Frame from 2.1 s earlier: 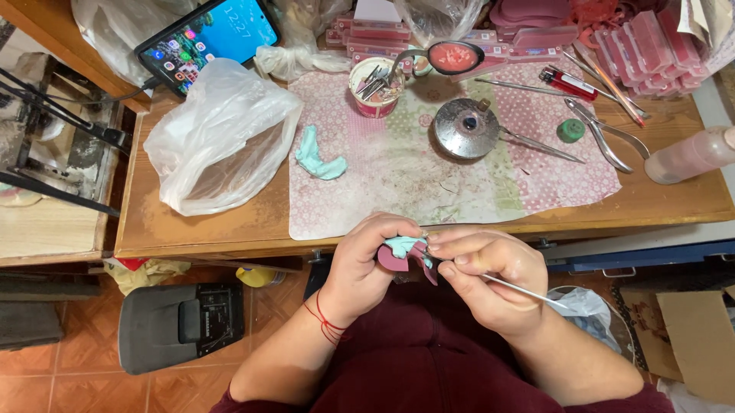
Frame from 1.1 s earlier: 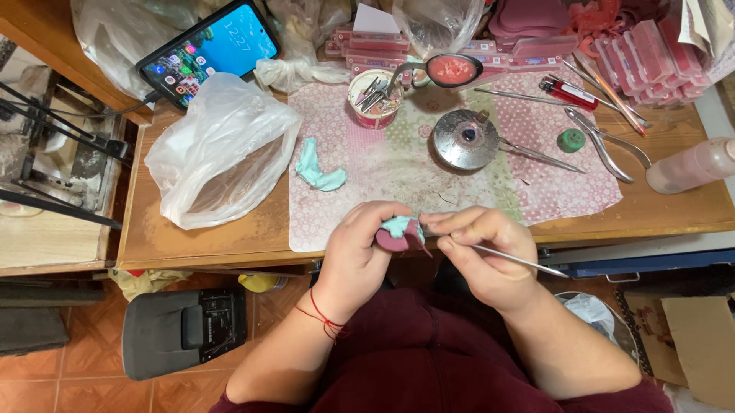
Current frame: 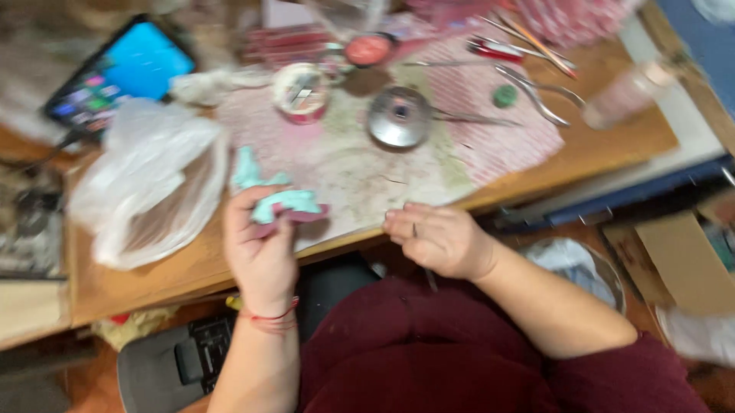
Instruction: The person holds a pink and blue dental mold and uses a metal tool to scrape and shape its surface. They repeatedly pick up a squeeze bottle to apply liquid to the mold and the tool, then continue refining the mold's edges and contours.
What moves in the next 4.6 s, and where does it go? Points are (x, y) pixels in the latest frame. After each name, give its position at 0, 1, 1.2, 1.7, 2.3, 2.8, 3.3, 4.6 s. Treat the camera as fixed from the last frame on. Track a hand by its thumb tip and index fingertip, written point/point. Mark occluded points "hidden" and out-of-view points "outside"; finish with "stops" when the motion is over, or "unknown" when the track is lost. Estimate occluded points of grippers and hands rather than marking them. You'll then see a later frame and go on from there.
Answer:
pink and blue dental mold: (289, 210) (372, 226) (389, 227) (368, 211) (348, 231) (349, 248) (328, 224) (326, 206)
flat-handled metal scalpel: (423, 255) (655, 217) (633, 121) (567, 191) (488, 152) (487, 156) (492, 155) (426, 265)
translucent squeeze bottle: (629, 93) (629, 93) (630, 89) (559, 144) (437, 152) (435, 155) (437, 156) (361, 230)
left hand: (290, 209)/(270, 190) (382, 227)/(365, 193) (388, 222)/(372, 200) (362, 211)/(350, 189) (355, 237)/(329, 216) (346, 251)/(333, 234) (319, 230)/(297, 213) (327, 227)/(288, 171)
right hand: (393, 238)/(401, 245) (643, 167)/(662, 190) (599, 96)/(658, 107) (527, 165)/(585, 160) (444, 139)/(466, 144) (440, 141)/(462, 150) (444, 139)/(466, 150) (374, 248)/(421, 241)

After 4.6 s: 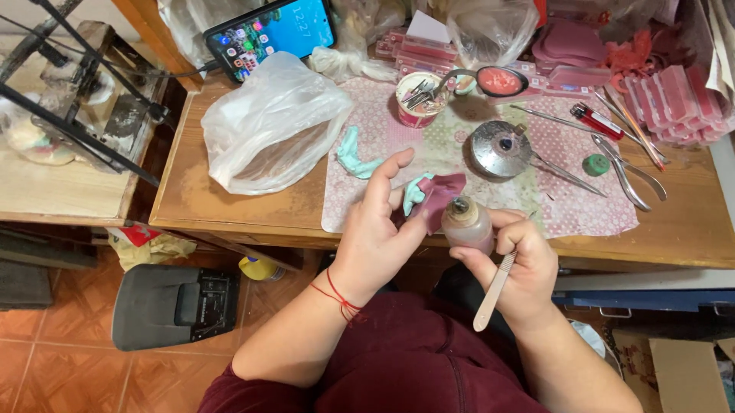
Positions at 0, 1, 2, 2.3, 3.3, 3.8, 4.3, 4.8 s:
pink and blue dental mold: (433, 196) (434, 197) (435, 223) stops
flat-handled metal scalpel: (500, 281) (505, 282) (700, 267) (703, 254) (513, 296) (493, 303) (489, 301) (484, 294)
translucent squeeze bottle: (467, 226) (473, 225) (702, 218) (700, 213) (687, 209) stops
left hand: (425, 215)/(413, 155) (422, 218)/(408, 155) (436, 227)/(430, 182) (433, 224)/(430, 182) (447, 229)/(447, 190) (447, 227)/(446, 197) (442, 227)/(442, 201) (438, 226)/(436, 201)
right hand: (453, 250)/(501, 258) (463, 243)/(506, 259) (683, 220)/(712, 238) (682, 217)/(716, 241) (461, 258)/(469, 249) (452, 241)/(461, 254) (451, 241)/(458, 254) (450, 236)/(453, 251)

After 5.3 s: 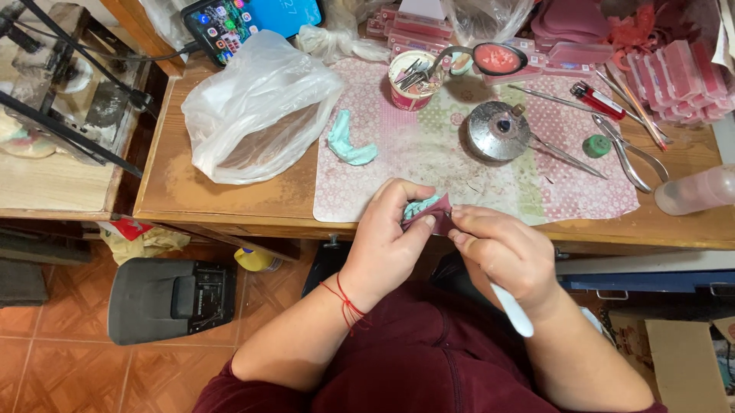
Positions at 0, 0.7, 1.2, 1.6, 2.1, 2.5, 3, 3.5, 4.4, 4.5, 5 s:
pink and blue dental mold: (430, 212) (433, 217) (432, 216) (429, 218) (432, 221) (432, 221) (426, 230) (431, 221) (424, 202) (422, 202) (423, 185)
flat-handled metal scalpel: (496, 287) (488, 294) (478, 294) (477, 291) (487, 290) (496, 316) (545, 308) (696, 229) (578, 194) (580, 199) (506, 260)
translucent squeeze bottle: (697, 190) (697, 190) (697, 190) (697, 190) (697, 190) (697, 190) (697, 190) (713, 187) (525, 170) (525, 172) (465, 211)
left hand: (431, 218)/(431, 194) (439, 224)/(442, 201) (439, 222)/(443, 205) (433, 222)/(438, 206) (436, 225)/(439, 210) (427, 222)/(437, 207) (430, 229)/(426, 206) (433, 225)/(423, 188) (419, 203)/(402, 166) (417, 202)/(402, 165) (420, 203)/(398, 158)
right hand: (451, 225)/(457, 247) (444, 241)/(453, 258) (442, 237)/(451, 255) (442, 237)/(450, 255) (449, 236)/(454, 254) (464, 274)/(476, 269) (512, 272)/(526, 273) (672, 195)/(723, 218) (537, 168)/(553, 172) (536, 173)/(553, 177) (456, 240)/(507, 229)

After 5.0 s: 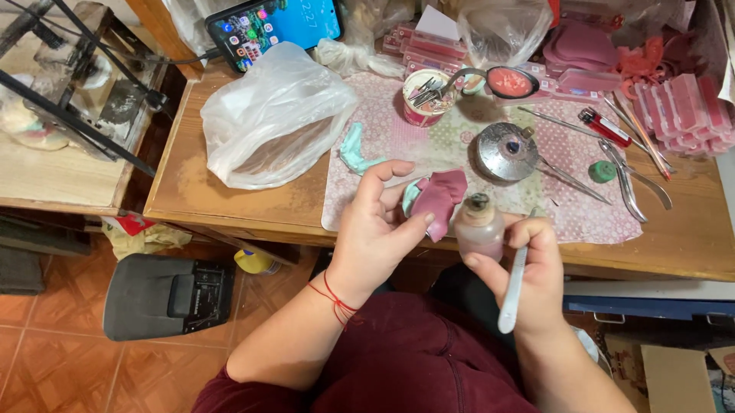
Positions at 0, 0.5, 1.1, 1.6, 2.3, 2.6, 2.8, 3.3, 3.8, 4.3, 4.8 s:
pink and blue dental mold: (436, 200) (435, 202) (435, 222) (443, 224) (444, 219) (437, 218) stops
flat-handled metal scalpel: (514, 279) (507, 283) (614, 272) (699, 250) (609, 292) (515, 271) (527, 275) (497, 278) (495, 283) stops
translucent squeeze bottle: (479, 228) (472, 231) (596, 217) (694, 211) (685, 211) stops
left hand: (433, 217)/(413, 172) (431, 220)/(412, 169) (431, 225)/(424, 178) (449, 226)/(447, 203) (447, 218)/(443, 196) (438, 217)/(435, 187) (436, 218)/(435, 190) (439, 219)/(438, 193) (438, 222)/(436, 196) (435, 224)/(433, 200) (435, 224)/(432, 201)
right hand: (466, 256)/(517, 248) (458, 254)/(508, 257) (573, 238)/(630, 247) (668, 219)/(714, 233) (592, 258)/(587, 234) (478, 240)/(488, 235) (486, 242)/(499, 235) (457, 237)/(467, 235) (450, 234)/(466, 247) stops

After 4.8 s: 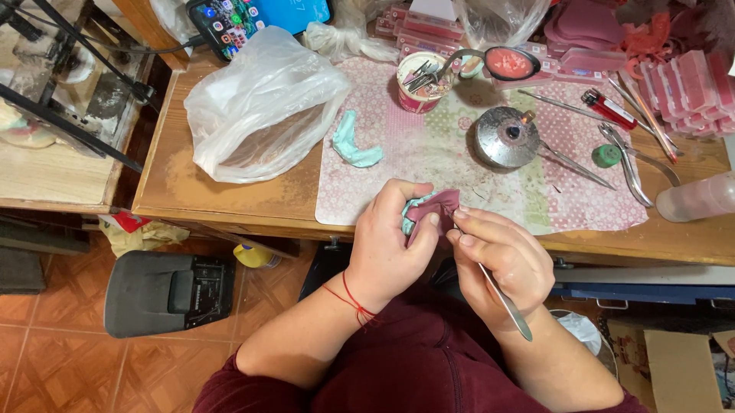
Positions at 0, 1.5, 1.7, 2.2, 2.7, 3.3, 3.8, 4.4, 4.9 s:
pink and blue dental mold: (432, 211) (432, 225) (431, 223) (431, 230) (431, 234) (432, 236) (430, 235) (430, 239) (430, 243)
flat-handled metal scalpel: (491, 282) (485, 292) (481, 290) (484, 294) (489, 293) (485, 299) (480, 297) (484, 297) (494, 290)
left hand: (430, 216)/(427, 193) (437, 226)/(442, 204) (434, 224)/(439, 202) (432, 229)/(437, 207) (432, 236)/(439, 214) (433, 236)/(445, 217) (433, 236)/(442, 216) (432, 240)/(439, 222) (433, 243)/(441, 226)
right hand: (449, 230)/(459, 246) (443, 238)/(452, 256) (440, 237)/(449, 255) (442, 241)/(451, 262) (449, 246)/(455, 265) (443, 249)/(454, 265) (440, 250)/(449, 264) (445, 252)/(448, 267) (449, 254)/(456, 268)

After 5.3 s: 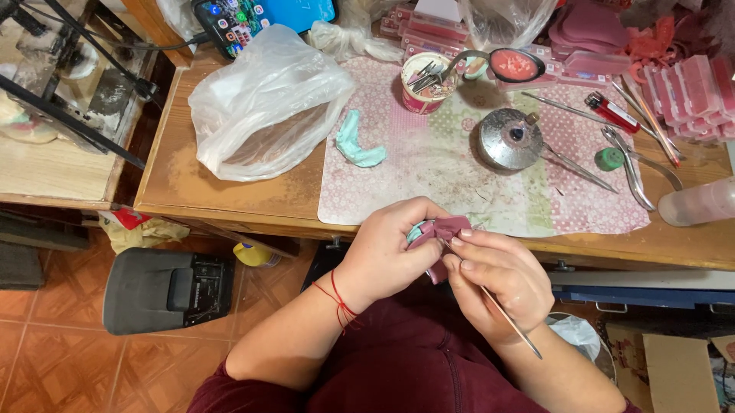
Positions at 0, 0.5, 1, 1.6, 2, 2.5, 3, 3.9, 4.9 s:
pink and blue dental mold: (436, 240) (435, 240) (435, 245) (435, 248) (436, 252) (432, 246) (468, 259) (470, 256) (438, 222)
flat-handled metal scalpel: (491, 299) (491, 298) (487, 302) (498, 300) (495, 277) (652, 282) (706, 401) outside (613, 221)
translucent squeeze bottle: (698, 202) (698, 202) (698, 202) (698, 202) (698, 202) (698, 202) (698, 202) (698, 202) (559, 189)
pink wax scrap: hidden hidden hidden hidden (457, 233) (569, 238) (655, 363) hidden hidden
left hand: (434, 245)/(452, 228) (429, 244)/(448, 228) (432, 246)/(445, 234) (436, 248)/(443, 238) (442, 253)/(449, 238) (431, 245)/(445, 222) (474, 260)/(485, 235) (473, 257)/(487, 229) (443, 222)/(439, 194)
right hand: (448, 260)/(466, 267) (443, 259)/(460, 265) (446, 263)/(459, 269) (451, 272)/(465, 274) (451, 235)/(472, 245) (589, 230)/(647, 250) (667, 352)/(697, 370) outside (570, 198)/(594, 199)

